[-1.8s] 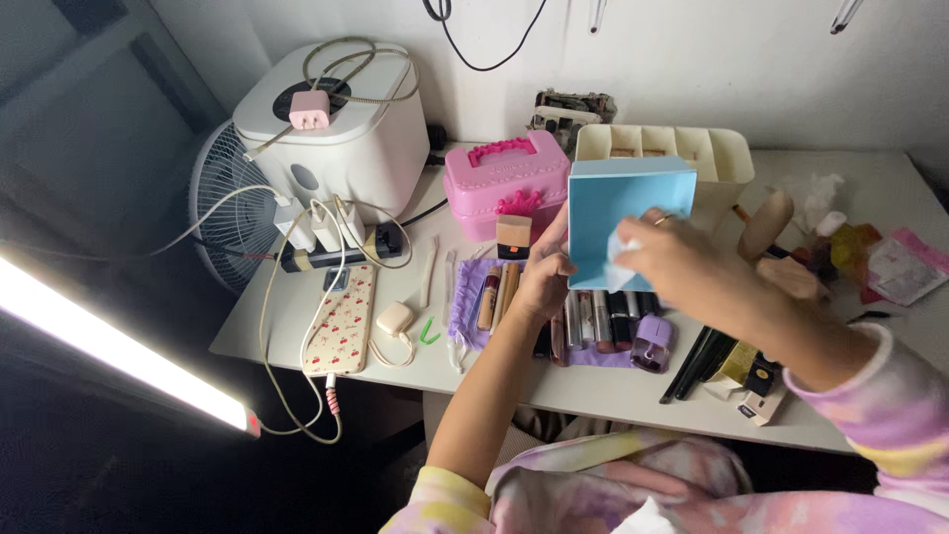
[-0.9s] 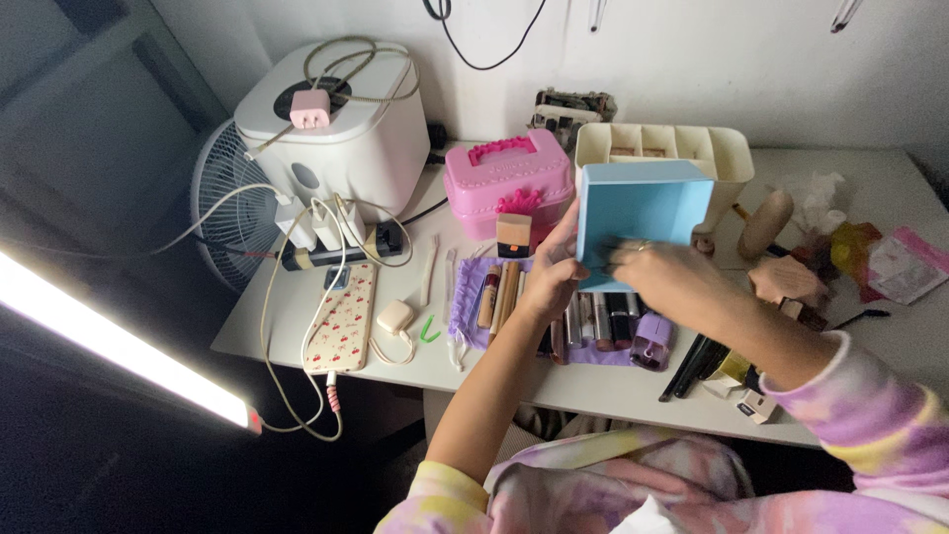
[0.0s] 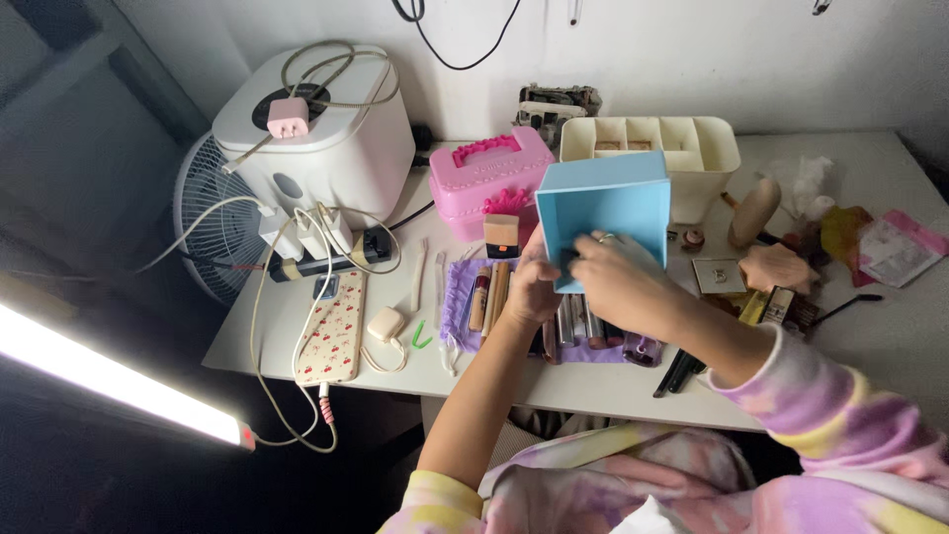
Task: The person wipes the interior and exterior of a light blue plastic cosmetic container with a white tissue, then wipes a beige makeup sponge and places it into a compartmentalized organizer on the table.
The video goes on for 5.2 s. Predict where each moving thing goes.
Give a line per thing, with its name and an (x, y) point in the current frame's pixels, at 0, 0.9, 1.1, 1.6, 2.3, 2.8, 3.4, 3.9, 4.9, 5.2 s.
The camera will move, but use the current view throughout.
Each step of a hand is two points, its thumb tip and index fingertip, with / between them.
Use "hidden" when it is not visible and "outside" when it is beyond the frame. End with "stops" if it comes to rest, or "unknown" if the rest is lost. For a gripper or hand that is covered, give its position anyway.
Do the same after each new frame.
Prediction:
light blue plastic container: (603, 220) (604, 214) (597, 207) (601, 209) (615, 212) (594, 209) (601, 212) (612, 210) (617, 230) (621, 233)
white tissue: (590, 248) (562, 265) (546, 267) (622, 243) (590, 245) (635, 300) (610, 273) (592, 253) (623, 245) (635, 269)
left hand: (551, 273)/(571, 205) (544, 242)/(562, 211) (538, 233)/(554, 195) (553, 232)/(552, 192) (568, 245)/(558, 195) (546, 238)/(547, 191) (554, 241)/(547, 190) (560, 242)/(556, 193) (563, 228)/(569, 202) (580, 234)/(573, 205)
right hand: (592, 283)/(584, 280) (557, 235)/(552, 197) (550, 266)/(549, 239) (659, 256)/(620, 220) (585, 282)/(586, 283) (660, 288)/(595, 289) (582, 276)/(581, 275) (616, 266)/(598, 264) (660, 267)/(621, 244) (666, 277)/(640, 276)

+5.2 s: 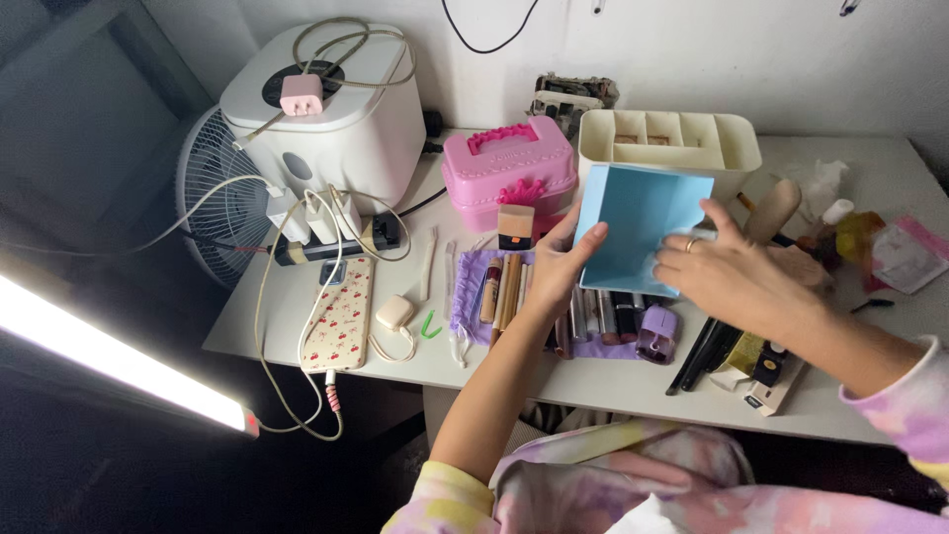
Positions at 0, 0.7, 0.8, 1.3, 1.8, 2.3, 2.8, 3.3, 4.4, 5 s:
light blue plastic container: (641, 230) (635, 227) (636, 228) (638, 235) (634, 234) (626, 228) (623, 229) stops
white tissue: (654, 267) (672, 227) (675, 221) (688, 193) (671, 214) (722, 259) (690, 250) (660, 242) (787, 257) (616, 218)
left hand: (600, 230)/(592, 200) (606, 233)/(589, 196) (607, 234)/(590, 198) (608, 237)/(595, 203) (607, 239)/(587, 198) (596, 230)/(576, 194) (597, 235)/(576, 197) (580, 227)/(564, 194) stops
right hand: (686, 275)/(658, 274) (694, 224)/(686, 199) (690, 228)/(683, 210) (698, 232)/(692, 215) (691, 238)/(683, 219) (753, 261)/(715, 231) (659, 241)/(657, 233) (666, 258)/(656, 222) (797, 217)/(777, 199) (627, 234)/(615, 225)

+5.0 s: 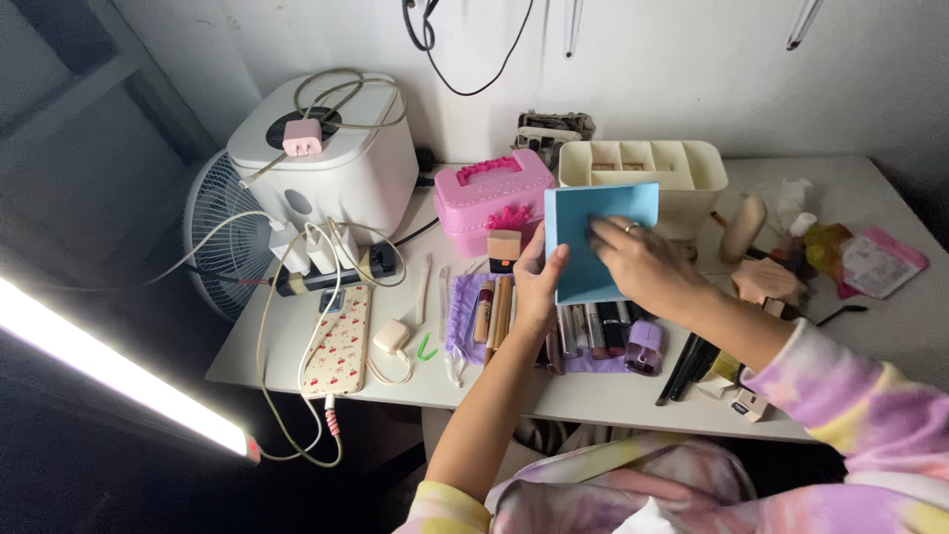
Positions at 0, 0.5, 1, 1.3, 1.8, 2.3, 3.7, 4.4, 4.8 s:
light blue plastic container: (599, 243) (609, 243) (615, 247) (615, 247) (611, 246) (617, 248) (621, 254) (610, 246) (610, 244)
white tissue: (596, 236) (683, 252) (682, 249) (675, 256) (689, 271) (636, 227) hidden (612, 225) (616, 268)
left hand: (565, 248)/(555, 218) (576, 249)/(558, 214) (584, 253)/(567, 217) (581, 252)/(567, 219) (586, 255)/(567, 218) (587, 256)/(568, 218) (597, 265)/(575, 226) (570, 253)/(558, 219) (573, 258)/(558, 218)
right hand: (607, 251)/(596, 242) (611, 231)/(606, 218) (612, 247)/(603, 235) (596, 240)/(597, 212) (618, 236)/(620, 223) (644, 242)/(630, 243) (646, 251)/(645, 238) (631, 229)/(618, 233) (634, 285)/(617, 290)

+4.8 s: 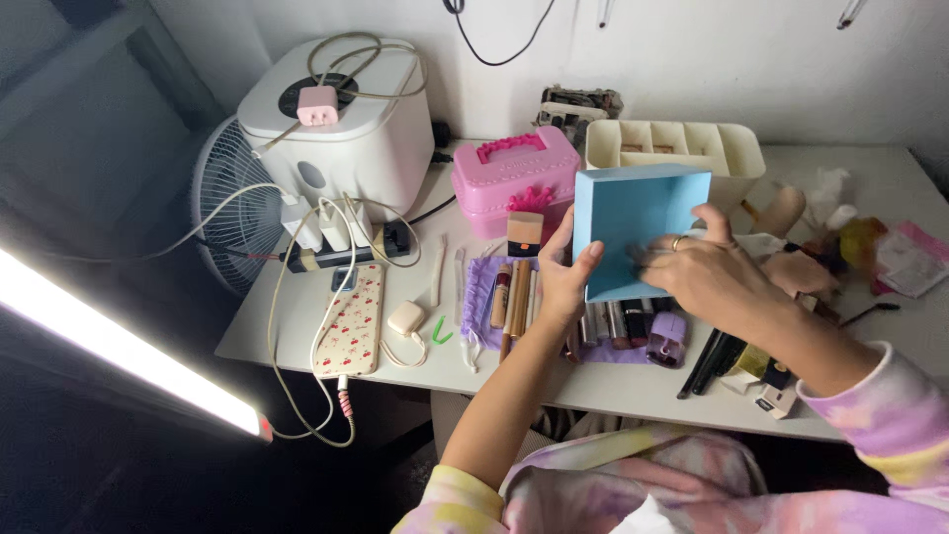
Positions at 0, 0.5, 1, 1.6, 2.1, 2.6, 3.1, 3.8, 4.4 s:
light blue plastic container: (639, 231) (640, 237) (658, 246) (641, 239) (642, 237) (641, 239) (648, 242) (625, 237) (604, 222)
white tissue: (644, 257) (676, 224) (675, 309) (631, 240) (751, 261) (703, 269) (611, 285) (627, 291) (767, 265)
left hand: (599, 245)/(583, 203) (604, 253)/(588, 206) (611, 258)/(600, 214) (587, 246)/(587, 205) (592, 250)/(583, 210) (586, 251)/(588, 207) (588, 261)/(593, 209) (576, 243)/(583, 209) (545, 230)/(581, 220)
right hand: (663, 275)/(643, 280) (673, 264)/(668, 256) (680, 296)/(650, 295) (647, 271)/(635, 252) (665, 276)/(666, 283) (608, 291)/(604, 292) (613, 292)/(597, 291) (643, 316)/(610, 288) (798, 254)/(797, 232)

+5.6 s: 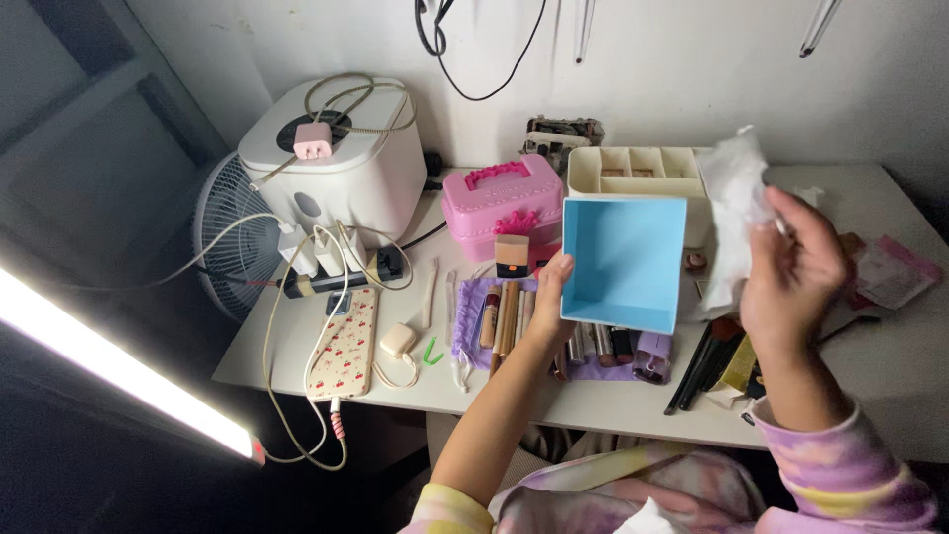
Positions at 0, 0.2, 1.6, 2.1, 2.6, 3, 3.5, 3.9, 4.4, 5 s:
light blue plastic container: (623, 263) (624, 254) (632, 261) (628, 259) (632, 262) (634, 262) (621, 249) (628, 234) (644, 237) (631, 270)
white tissue: (734, 211) (625, 227) (651, 237) (667, 227) (642, 237) (662, 230) (705, 276) (687, 313) (710, 293) (676, 221)
left hand: (567, 258)/(590, 242) (572, 256)/(583, 230) (589, 264)/(583, 230) (598, 272)/(579, 228) (586, 265)/(580, 228) (597, 269)/(580, 228) (595, 260)/(570, 222) (637, 295)/(585, 230) (627, 289)/(547, 215) (638, 306)/(592, 268)
right hand: (744, 219)/(745, 201) (684, 260)/(666, 243) (603, 266)/(606, 253) (631, 260)/(645, 240) (607, 266)/(604, 254) (643, 254)/(652, 246) (713, 252)/(719, 246) (669, 269)/(671, 246) (716, 232)/(701, 225) (671, 244)/(693, 225)

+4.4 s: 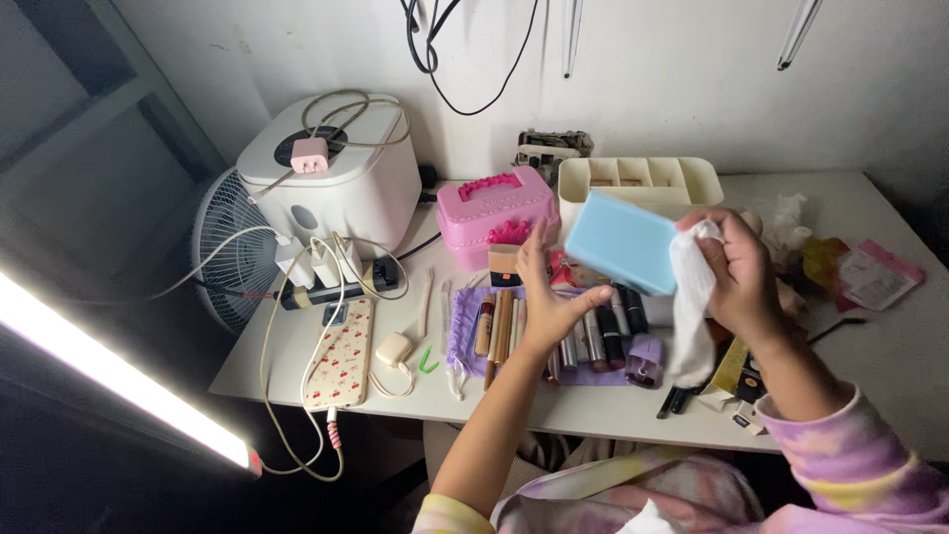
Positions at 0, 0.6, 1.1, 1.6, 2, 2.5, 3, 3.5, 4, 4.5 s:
light blue plastic container: (629, 243) (617, 275) (616, 253) (605, 271) (599, 258) (618, 266) (611, 272) (608, 269) (605, 267) (604, 249)
white tissue: (692, 297) (658, 228) (566, 257) (631, 227) (640, 227) (695, 232) (624, 217) (601, 216) (622, 228) (556, 227)
left hand: (613, 294)/(536, 223) (626, 311)/(580, 275) (601, 286)/(575, 258) (615, 304)/(576, 263) (611, 298)/(580, 254) (574, 267)/(589, 254) (547, 259)/(594, 243) (535, 253)/(594, 243) (539, 251)/(590, 238) (524, 250)/(588, 237)
right hand: (696, 238)/(682, 231) (655, 250)/(674, 231) (586, 292)/(578, 267) (620, 260)/(642, 209) (642, 251)/(649, 235) (727, 232)/(702, 251) (620, 273)/(616, 220) (595, 263)/(591, 218) (617, 234)/(619, 198) (575, 258)/(558, 231)

